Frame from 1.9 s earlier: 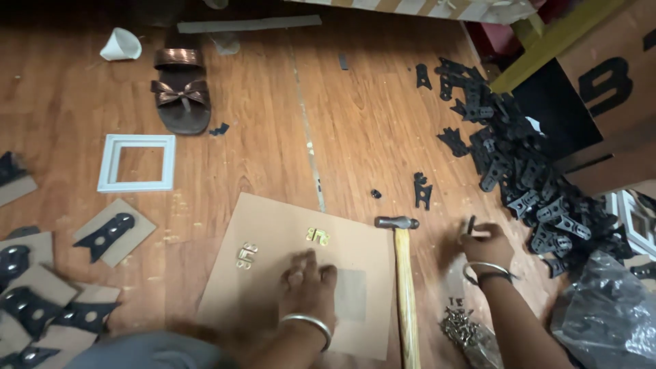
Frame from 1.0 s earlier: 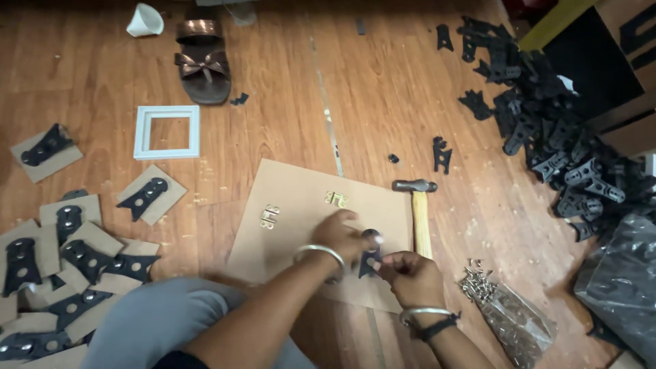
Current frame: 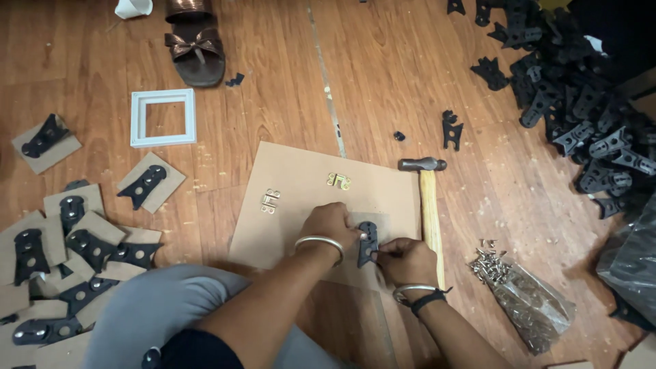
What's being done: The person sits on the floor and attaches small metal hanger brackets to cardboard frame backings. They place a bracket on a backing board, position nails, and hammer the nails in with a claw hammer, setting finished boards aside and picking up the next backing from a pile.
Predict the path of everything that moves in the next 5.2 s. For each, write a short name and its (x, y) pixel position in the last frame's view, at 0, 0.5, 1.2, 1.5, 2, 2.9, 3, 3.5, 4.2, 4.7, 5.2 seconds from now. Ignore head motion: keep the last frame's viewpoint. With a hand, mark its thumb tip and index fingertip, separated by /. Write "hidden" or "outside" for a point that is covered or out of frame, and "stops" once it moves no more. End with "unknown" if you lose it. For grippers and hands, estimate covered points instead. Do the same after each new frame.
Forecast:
right hand: (374, 254)/(383, 252) (372, 256)/(381, 254) (371, 252)/(380, 252) (370, 252)/(379, 252) (370, 252)/(380, 254) (374, 253)/(380, 253) (374, 253)/(380, 252) (374, 252)/(380, 251) (498, 247)/(501, 246) (439, 220)/(440, 219) (380, 223)/(376, 220)

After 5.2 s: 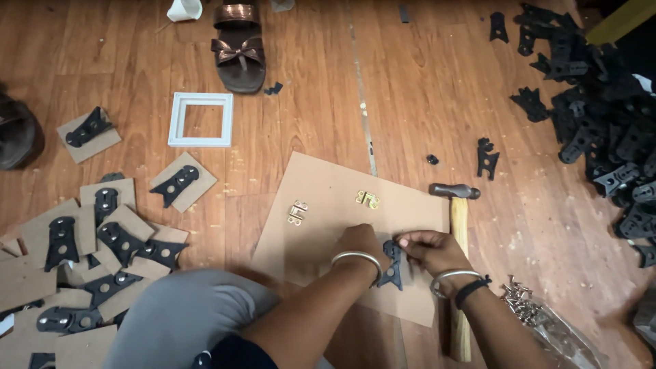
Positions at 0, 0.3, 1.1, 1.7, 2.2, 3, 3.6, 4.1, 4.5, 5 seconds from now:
wooden-handled hammer: (461, 246) (461, 246) (461, 246) (461, 246) (480, 272) (439, 231) stops
left hand: (386, 260)/(370, 245) (383, 258)/(370, 243) (385, 259)/(373, 246) (383, 262)/(370, 248) (386, 262)/(335, 198) (385, 257)/(338, 198) (388, 264)/(337, 201) (389, 260)/(335, 197) (388, 258)/(335, 195) (378, 249)/(335, 196)
right hand: (404, 244)/(399, 241) (396, 242)/(396, 241) (371, 204)/(387, 205) (442, 262)/(479, 265) (487, 314)/(503, 288) (393, 243)/(390, 242) (394, 242)/(399, 242) (391, 239)/(394, 237) stops

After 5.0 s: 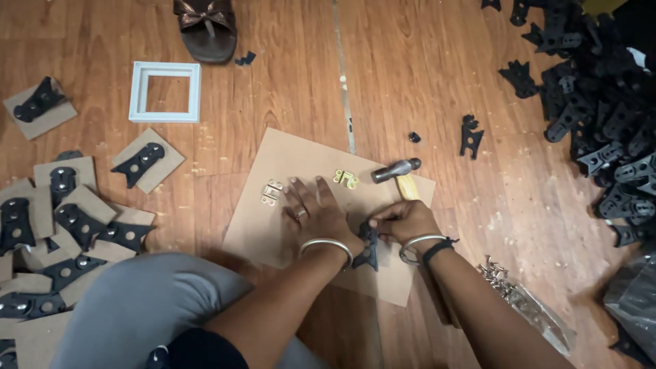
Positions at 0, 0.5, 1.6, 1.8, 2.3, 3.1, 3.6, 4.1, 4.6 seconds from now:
wooden-handled hammer: (408, 190) (408, 190) (421, 251) (493, 228) (421, 259) (430, 230) (438, 231) stops
left hand: (357, 232)/(313, 177) (364, 241)/(313, 176) (370, 246)/(317, 181) (364, 244)/(317, 179) (367, 243)/(319, 181) (366, 249)/(320, 182) (361, 270)/(322, 184) (357, 265)/(321, 182) (343, 233)/(343, 231)
right hand: (371, 223)/(373, 222) (378, 223)/(379, 218) (454, 295)/(464, 280) (476, 281)/(483, 268) (455, 296)/(457, 286) (425, 266)/(437, 272) (487, 251)/(500, 255) (481, 242)/(491, 246) (386, 241)/(392, 229)

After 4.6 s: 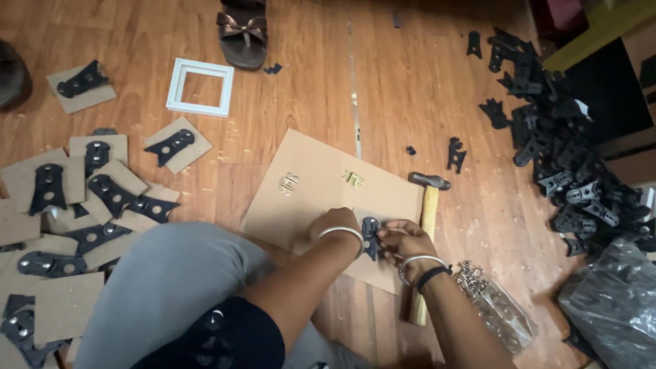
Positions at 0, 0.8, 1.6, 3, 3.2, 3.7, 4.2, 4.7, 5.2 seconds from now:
wooden-handled hammer: (428, 223) (428, 223) (428, 223) (445, 262) (424, 249) (430, 260) (456, 218) (428, 216) (427, 213)
black plastic stand bracket: (370, 237) (367, 238) (369, 237) (373, 236) (375, 240) (375, 235) (384, 231) (371, 218) hidden
small square cardboard backing: (371, 233) (371, 233) (371, 233) (371, 233) (371, 233) (371, 233) (385, 230) (367, 217) (348, 191)
left hand: (346, 225)/(344, 225) (344, 230)/(342, 227) (352, 239)/(344, 229) (364, 253)/(343, 235) (364, 254)/(344, 232) (363, 248)/(347, 232) (389, 257)/(361, 222) (392, 250)/(387, 207) (350, 199)/(323, 172)
right hand: (383, 236)/(388, 226) (374, 231)/(391, 227) (380, 224)/(399, 223) (445, 285)/(452, 272) (442, 288)/(449, 272) (446, 288)/(450, 272) (436, 256)/(442, 259) (394, 254)/(422, 244) (407, 250)/(425, 247)

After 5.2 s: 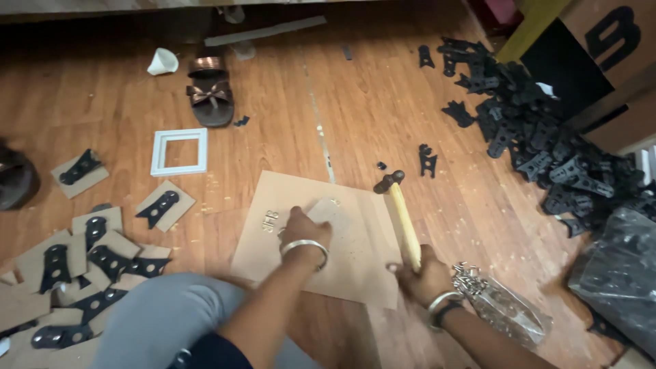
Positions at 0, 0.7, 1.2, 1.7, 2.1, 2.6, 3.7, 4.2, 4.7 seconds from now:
wooden-handled hammer: (405, 223) (381, 228) (392, 210) (412, 201) (395, 205) (414, 213) (417, 222) stops
small square cardboard backing: (328, 217) (332, 222) (331, 221) (329, 223) (328, 220) (332, 222) hidden hidden (71, 257)
left hand: (329, 225)/(301, 203) (334, 249)/(313, 217) stops
right hand: (394, 264)/(414, 257) (397, 266)/(407, 255) (404, 255)/(414, 242) (408, 253)/(417, 248) (403, 254)/(414, 241) (406, 257)/(415, 245) (586, 273)/(612, 277) outside (404, 229)/(406, 234)

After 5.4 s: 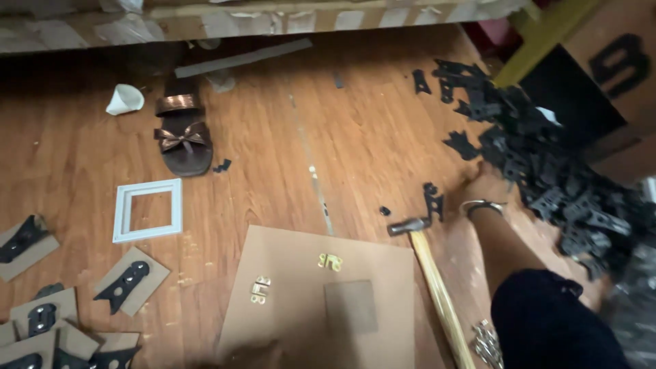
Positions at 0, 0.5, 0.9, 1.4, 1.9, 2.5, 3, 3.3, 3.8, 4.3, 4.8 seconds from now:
black plastic stand bracket: hidden (476, 192) (375, 362) (355, 317) (350, 313) (352, 319) stops
right hand: (468, 174)/(479, 172) (465, 184)/(466, 183) (377, 356)/(376, 349) (366, 333)/(369, 329) (360, 325)/(366, 326) (366, 330)/(370, 328) (364, 328)/(369, 333) (366, 329)/(369, 332) (366, 329)/(367, 327) (469, 304)/(473, 300) (474, 337)/(483, 334)

